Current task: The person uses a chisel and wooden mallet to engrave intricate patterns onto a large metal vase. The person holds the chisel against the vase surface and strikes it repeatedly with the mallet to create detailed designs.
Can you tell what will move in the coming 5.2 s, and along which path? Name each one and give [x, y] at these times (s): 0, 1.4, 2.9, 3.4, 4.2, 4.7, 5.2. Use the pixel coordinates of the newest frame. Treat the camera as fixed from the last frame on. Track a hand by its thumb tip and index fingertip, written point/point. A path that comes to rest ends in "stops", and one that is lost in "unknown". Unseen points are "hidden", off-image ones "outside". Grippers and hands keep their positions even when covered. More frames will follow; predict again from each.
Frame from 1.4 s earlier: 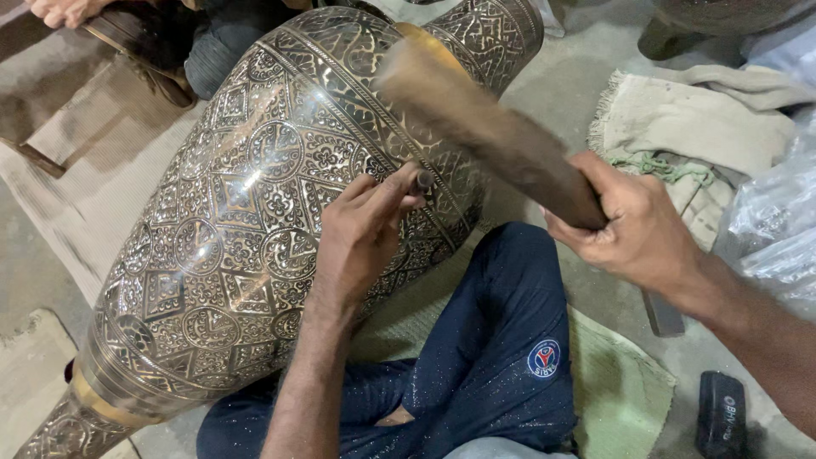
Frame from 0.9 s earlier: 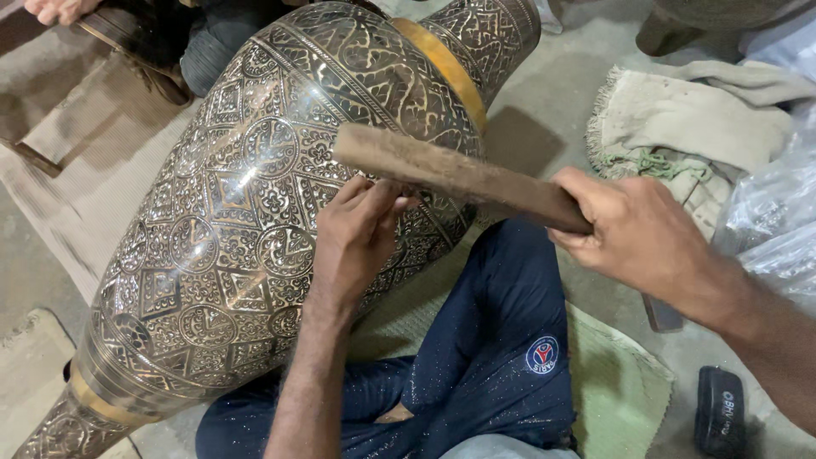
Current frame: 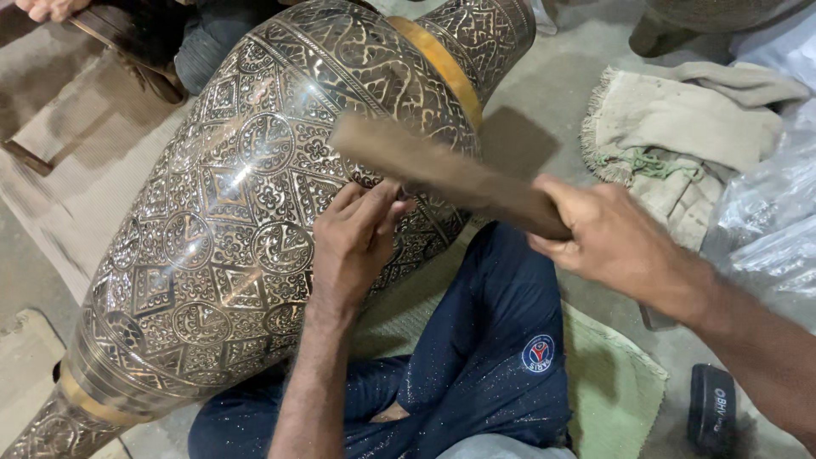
wooden mallet stick: [453, 175] [437, 183] [503, 141] [457, 185] [455, 188] [503, 174] [486, 195]
small metal chisel: [399, 196] hidden [421, 203] [413, 210] [412, 214] [410, 213] [206, 263]
left hand: [400, 203]/[399, 181] [389, 215]/[399, 180] [402, 218]/[416, 191] [399, 222]/[414, 199] [402, 224]/[412, 207] [391, 225]/[410, 195] [223, 261]/[203, 249]
right hand: [534, 240]/[535, 210] [528, 235]/[514, 189] [525, 217]/[525, 177] [536, 226]/[529, 194] [525, 229]/[526, 202] [514, 228]/[527, 201] [528, 248]/[533, 218]

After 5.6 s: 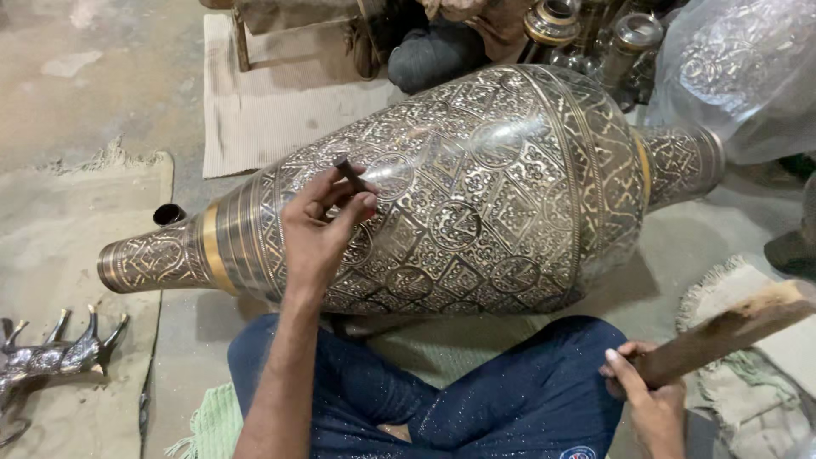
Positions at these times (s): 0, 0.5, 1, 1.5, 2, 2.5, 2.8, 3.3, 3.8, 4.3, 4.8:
wooden mallet stick: [717, 337] [675, 241] [504, 170] [488, 177] [487, 154] [492, 105] [467, 164] [478, 190] [506, 133] [488, 168] [465, 189]
small metal chisel: [353, 180] [386, 180] [396, 172] [401, 180] [403, 180] [406, 184] [400, 183] [400, 192] [402, 187] [402, 188] [393, 196]
left hand: [366, 195]/[356, 166] [386, 201]/[387, 158] [391, 192]/[398, 156] [398, 197]/[403, 176] [396, 199]/[403, 170] [398, 207]/[406, 178] [396, 202]/[403, 169] [395, 201]/[404, 188] [394, 203]/[406, 179] [392, 207]/[405, 181] [393, 206]/[398, 189]
right hand: [613, 357]/[623, 350] [626, 332]/[633, 309] [553, 229]/[552, 181] [548, 232]/[550, 199] [533, 224]/[543, 198] [493, 205]/[507, 185] [510, 221]/[521, 188] [536, 245]/[545, 218] [507, 217]/[511, 188] [528, 218]/[526, 173] [526, 224]/[509, 173]

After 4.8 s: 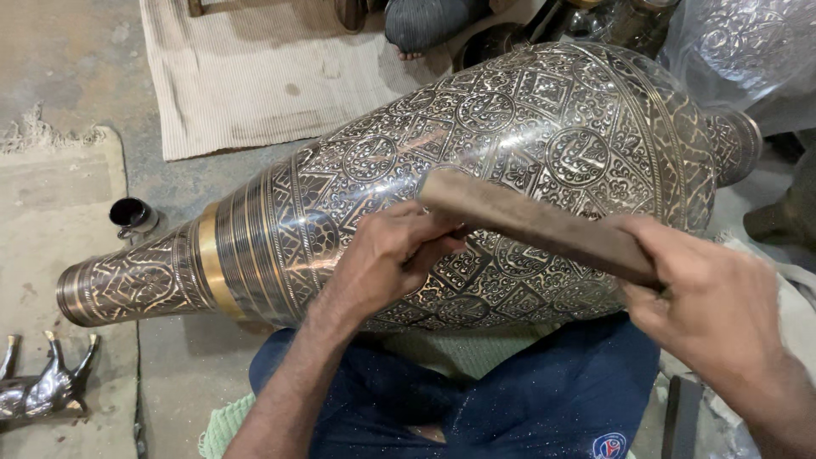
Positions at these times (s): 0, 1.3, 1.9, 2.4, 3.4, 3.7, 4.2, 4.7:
wooden mallet stick: [542, 227] [530, 238] [530, 240] [613, 218] [573, 257] [593, 236] [622, 281] [653, 255]
small metal chisel: [462, 232] [457, 244] [455, 246] [465, 244] [456, 252] [386, 190] [511, 221] [524, 227]
left hand: [460, 243]/[470, 225] [449, 248]/[466, 234] [454, 257]/[467, 242] [437, 261]/[462, 236] [430, 268]/[453, 244] [398, 214]/[390, 173] [503, 240]/[520, 202] [508, 245]/[530, 218]
right hand: [612, 277]/[605, 222] [600, 288]/[591, 238] [594, 283]/[585, 236] [592, 285]/[585, 250] [577, 289]/[579, 247] [603, 325]/[618, 277] [638, 373]/[655, 333] [659, 337]/[680, 302]

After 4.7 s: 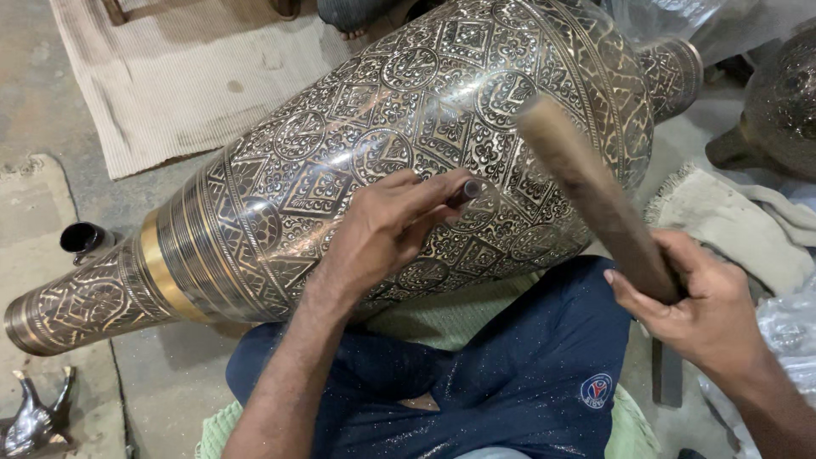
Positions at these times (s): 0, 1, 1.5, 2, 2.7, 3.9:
wooden mallet stick: [599, 201] [636, 156] [531, 196] [541, 195] [546, 182] [575, 175]
small metal chisel: [465, 194] [465, 201] [463, 207] [459, 208] [454, 212] [452, 221]
left hand: [453, 215]/[469, 183] [449, 225]/[464, 189] [443, 222]/[467, 192] [440, 228]/[463, 197] [430, 230]/[453, 201] [426, 236]/[451, 209]
right hand: [615, 282]/[630, 243] [579, 273]/[593, 260] [579, 274]/[593, 249] [566, 285]/[571, 258] [557, 272]/[568, 244] [549, 270]/[564, 262]

